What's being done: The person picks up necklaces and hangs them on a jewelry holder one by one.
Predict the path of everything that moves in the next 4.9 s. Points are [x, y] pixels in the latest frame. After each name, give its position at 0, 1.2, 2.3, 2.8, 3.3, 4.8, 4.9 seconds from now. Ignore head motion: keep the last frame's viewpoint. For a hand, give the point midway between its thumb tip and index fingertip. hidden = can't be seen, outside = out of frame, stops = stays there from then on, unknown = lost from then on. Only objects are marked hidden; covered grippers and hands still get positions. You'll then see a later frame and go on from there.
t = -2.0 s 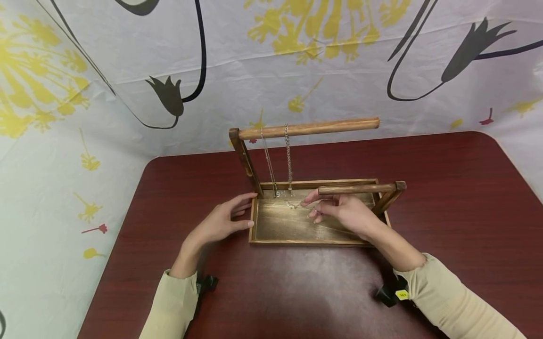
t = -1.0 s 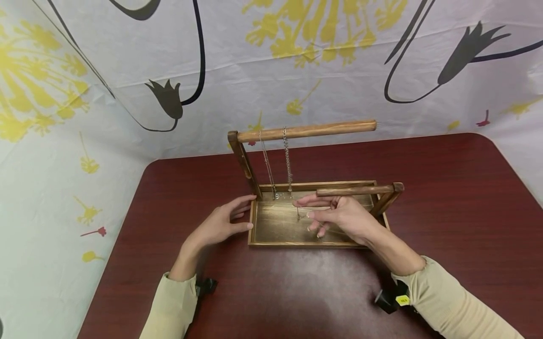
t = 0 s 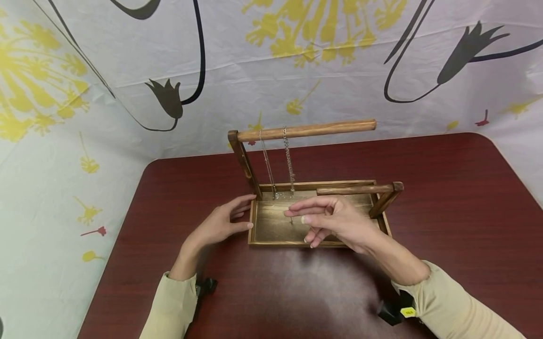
thin silver chain necklace: [299, 220] [318, 210] [351, 197] [364, 195] [386, 191] [437, 178] [435, 176]
right hand: [301, 214] [319, 199] [357, 182] [377, 177] [395, 166] [455, 148] [454, 146]

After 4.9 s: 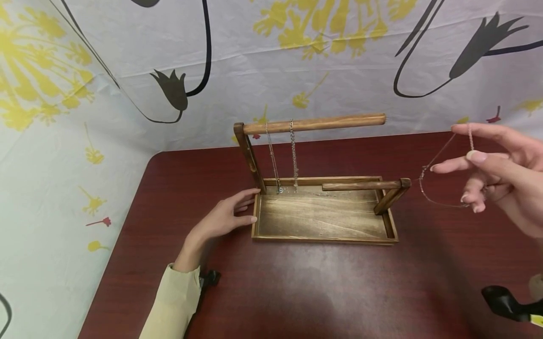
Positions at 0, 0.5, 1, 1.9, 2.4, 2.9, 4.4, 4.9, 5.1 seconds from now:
thin silver chain necklace: [446, 173] [436, 163] [424, 157] [408, 142] [393, 139] [381, 140] [336, 152] [333, 152] [330, 153]
right hand: [468, 143] [460, 131] [442, 127] [419, 113] [399, 110] [382, 109] [337, 125] [328, 127] [322, 129]

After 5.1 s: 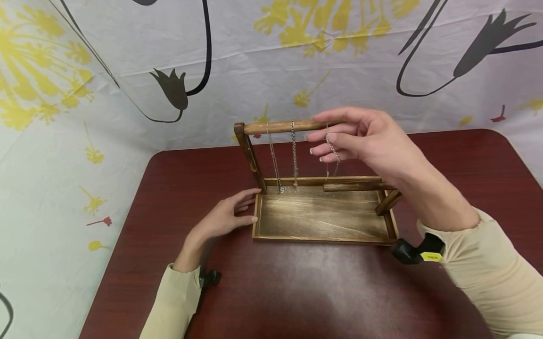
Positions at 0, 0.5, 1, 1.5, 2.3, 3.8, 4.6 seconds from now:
thin silver chain necklace: [332, 153] [320, 155] stops
right hand: [324, 129] [317, 134] [318, 145] [321, 151] [341, 155] [361, 182] [359, 199]

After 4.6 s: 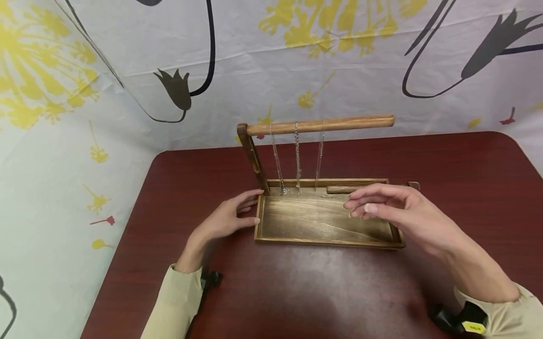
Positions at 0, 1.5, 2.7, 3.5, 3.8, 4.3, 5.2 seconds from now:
right hand: [363, 202] [346, 206] [343, 199] [338, 197] [336, 201] [340, 197] [344, 202]

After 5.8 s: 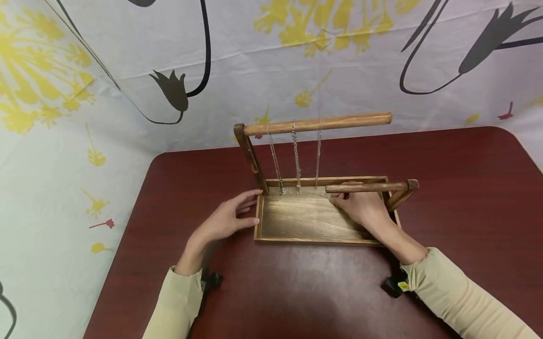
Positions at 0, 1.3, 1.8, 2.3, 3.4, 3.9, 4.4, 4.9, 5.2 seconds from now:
thin necklace with small pendant: [307, 193] [306, 194] [307, 196] [306, 198] [309, 208] [313, 215] [320, 213] [328, 209] [334, 209]
right hand: [342, 201] [339, 197] [333, 201] [329, 203] [328, 214] [328, 215] [327, 209] [332, 203] [339, 199]

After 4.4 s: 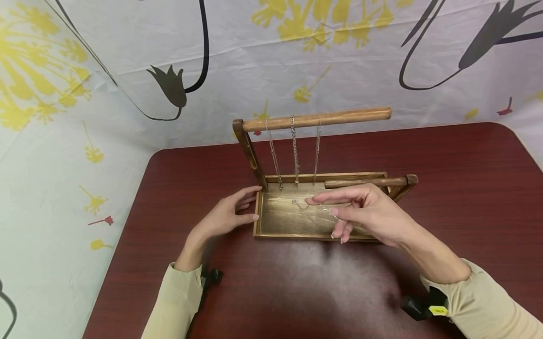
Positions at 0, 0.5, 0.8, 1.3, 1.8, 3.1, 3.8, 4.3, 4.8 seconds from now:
thin necklace with small pendant: [319, 209] [328, 205] [334, 205] [349, 201] [368, 198] [436, 184] [447, 170] [435, 159] [419, 149]
right hand: [326, 205] [332, 200] [339, 195] [356, 184] [377, 176] [456, 164] [480, 140] [463, 127] [444, 116]

